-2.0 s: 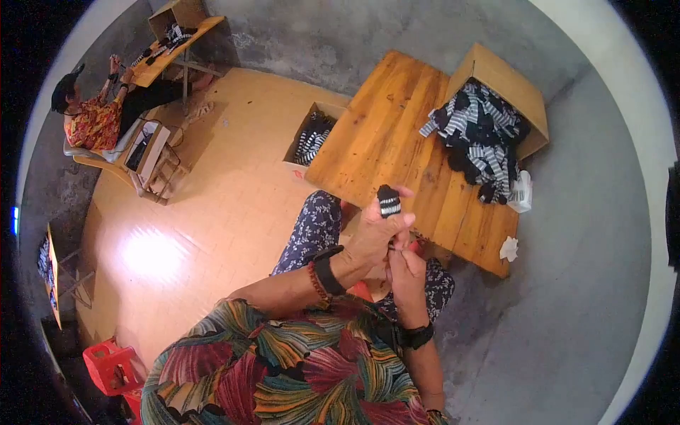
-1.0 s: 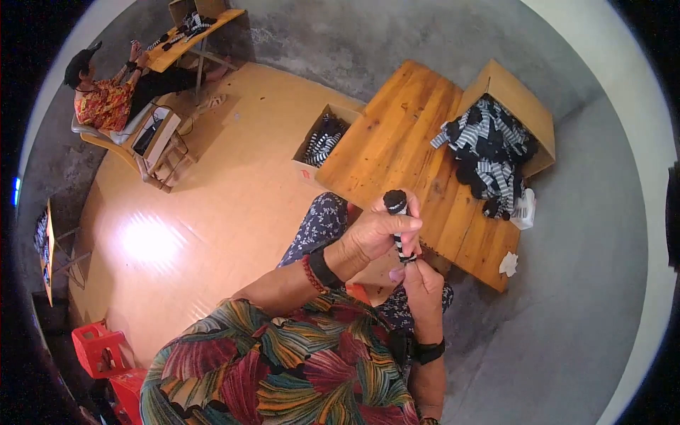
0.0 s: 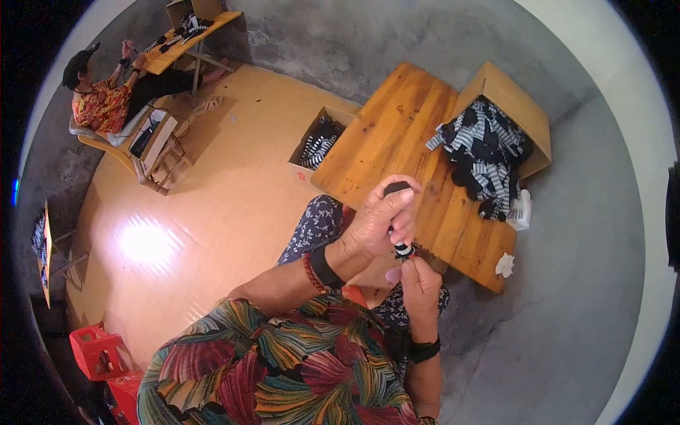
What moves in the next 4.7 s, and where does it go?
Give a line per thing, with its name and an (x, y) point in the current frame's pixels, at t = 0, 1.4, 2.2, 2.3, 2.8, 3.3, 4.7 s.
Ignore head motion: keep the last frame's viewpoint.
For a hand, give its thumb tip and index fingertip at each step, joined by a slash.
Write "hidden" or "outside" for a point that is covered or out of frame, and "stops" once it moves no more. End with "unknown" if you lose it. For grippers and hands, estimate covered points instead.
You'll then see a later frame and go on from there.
left hand: (409, 196)/(420, 193) (408, 200)/(421, 191) (402, 201)/(412, 198) (396, 185)/(408, 182) (408, 215)/(411, 211) (413, 210)/(420, 215) (406, 203)/(392, 208)
right hand: (405, 262)/(404, 274) (403, 253)/(394, 260) (400, 264)/(394, 276) (400, 266)/(396, 276) (399, 259)/(392, 262) (406, 257)/(401, 253) (413, 266)/(406, 270)

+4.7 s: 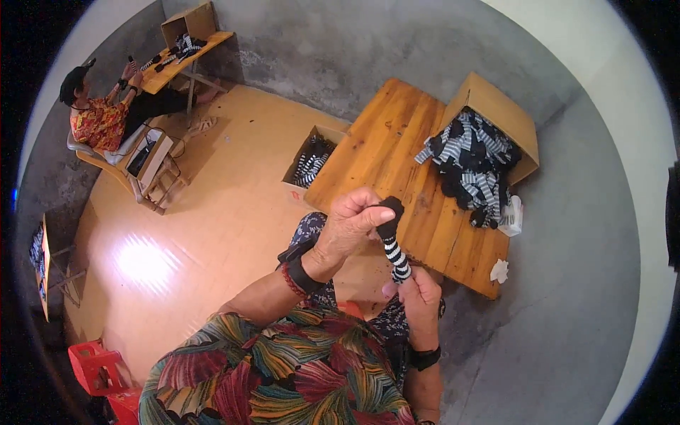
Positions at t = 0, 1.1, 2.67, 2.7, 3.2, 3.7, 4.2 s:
black-and-white striped fabric doll leg: (391, 240) (398, 249) (397, 254) (399, 253) (402, 242) (398, 248) (390, 245)
left hand: (392, 214)/(379, 221) (404, 232)/(404, 229) (406, 237)/(404, 233) (407, 239)/(406, 234) (395, 211)/(404, 207) (404, 220)/(407, 227) (388, 209)/(399, 218)

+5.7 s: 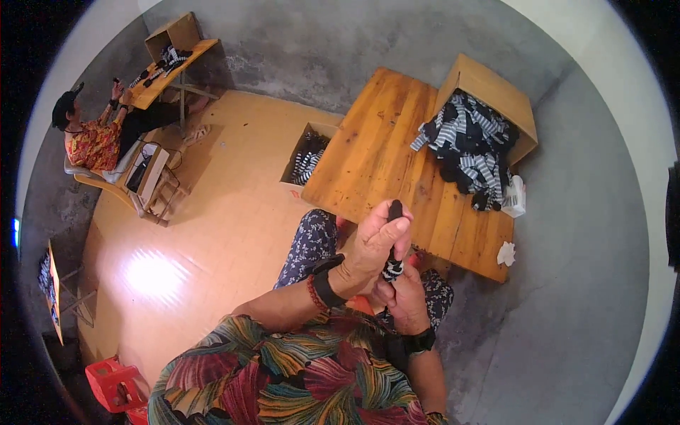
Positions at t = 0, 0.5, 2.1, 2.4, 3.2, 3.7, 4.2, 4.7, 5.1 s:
black-and-white striped fabric doll leg: (394, 244) (392, 241) (386, 225) (388, 225) (390, 232) (388, 228) (392, 229) (391, 232) (392, 251)
left hand: (402, 219)/(406, 218) (396, 210)/(403, 214) (378, 191)/(389, 199) (379, 189)/(394, 203) (389, 202)/(397, 216) (378, 191)/(393, 202) (386, 192)/(403, 201) (391, 203)/(398, 217) (395, 223)/(392, 237)
right hand: (393, 263)/(384, 274) (399, 264)/(393, 265) (391, 253)/(386, 261) (389, 253)/(385, 254) (393, 258)/(387, 263) (394, 260)/(388, 266) (401, 258)/(394, 261) (405, 252)/(396, 253) (426, 269)/(426, 264)

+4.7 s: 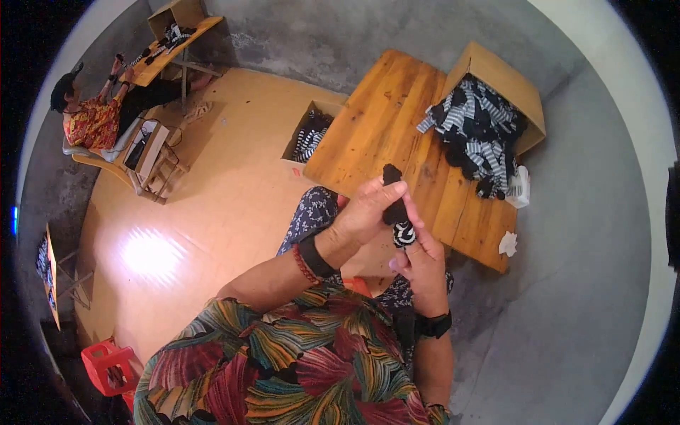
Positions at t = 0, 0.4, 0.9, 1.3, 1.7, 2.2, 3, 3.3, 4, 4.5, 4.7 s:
black-and-white striped fabric doll leg: (397, 210) (397, 231) (381, 264) (398, 242) (402, 234) (409, 217) (410, 214) (417, 223) (403, 218) (391, 219) (391, 219)
left hand: (399, 180)/(406, 195) (403, 201)/(398, 217) (403, 253)/(405, 256) (396, 213)/(408, 203) (407, 212)/(407, 208) (406, 190)/(412, 189) (400, 184)/(412, 192) (427, 204)/(428, 210) (403, 190)/(409, 191) (390, 187)/(402, 195) (394, 185)/(400, 185)
right hand: (410, 232)/(401, 233) (431, 252)/(431, 246) (404, 274)/(408, 279) (406, 261)/(399, 271) (401, 263)/(400, 271) (409, 241)/(401, 243) (418, 245)/(412, 244) (422, 247)/(415, 249) (410, 247)/(408, 248) (396, 243)/(389, 251) (397, 245)/(392, 254)

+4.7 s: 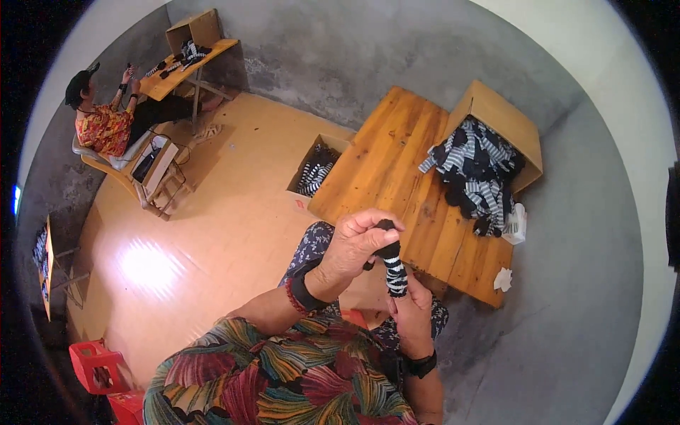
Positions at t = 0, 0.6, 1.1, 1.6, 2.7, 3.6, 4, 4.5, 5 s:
black-and-white striped fabric doll leg: (391, 258) (403, 266) (399, 252) (403, 262) (404, 269) (407, 270) (397, 257) (402, 263) (392, 245)
left hand: (395, 229)/(400, 228) (421, 252)/(419, 254) (400, 237)/(404, 212) (416, 230)/(414, 242) (419, 239)/(420, 247) (425, 249)/(422, 255) (402, 221)/(407, 235) (412, 237)/(409, 244) (395, 204)/(399, 217)
right hand: (395, 282)/(390, 290) (396, 282)/(389, 291) (400, 281)/(396, 292) (401, 284)/(397, 299) (396, 285)/(388, 297) (401, 289)/(396, 301) (399, 284)/(392, 293) (400, 283)/(393, 291) (412, 291)/(410, 296)

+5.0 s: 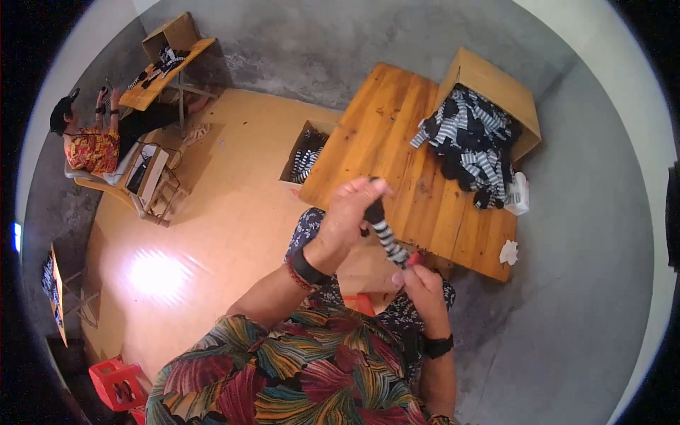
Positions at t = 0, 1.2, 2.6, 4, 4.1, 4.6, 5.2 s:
black-and-white striped fabric doll leg: (382, 227) (406, 253) (406, 276) (397, 275) (397, 275) (397, 281) (397, 282)
dark chopstick with gold band: hidden (457, 244) (416, 253) (398, 260) (399, 260) (379, 271) (400, 275)
left hand: (382, 184)/(388, 197) (389, 226)/(390, 221) (404, 269)/(414, 265) (392, 270)/(398, 266) (391, 270)/(397, 266) (396, 281)/(399, 272) (401, 277)/(404, 274)
right hand: (411, 273)/(409, 278) (440, 274)/(438, 267) (414, 280)/(423, 269) (410, 283)/(415, 271) (410, 284)/(414, 271) (413, 283)/(419, 270) (418, 281)/(425, 272)

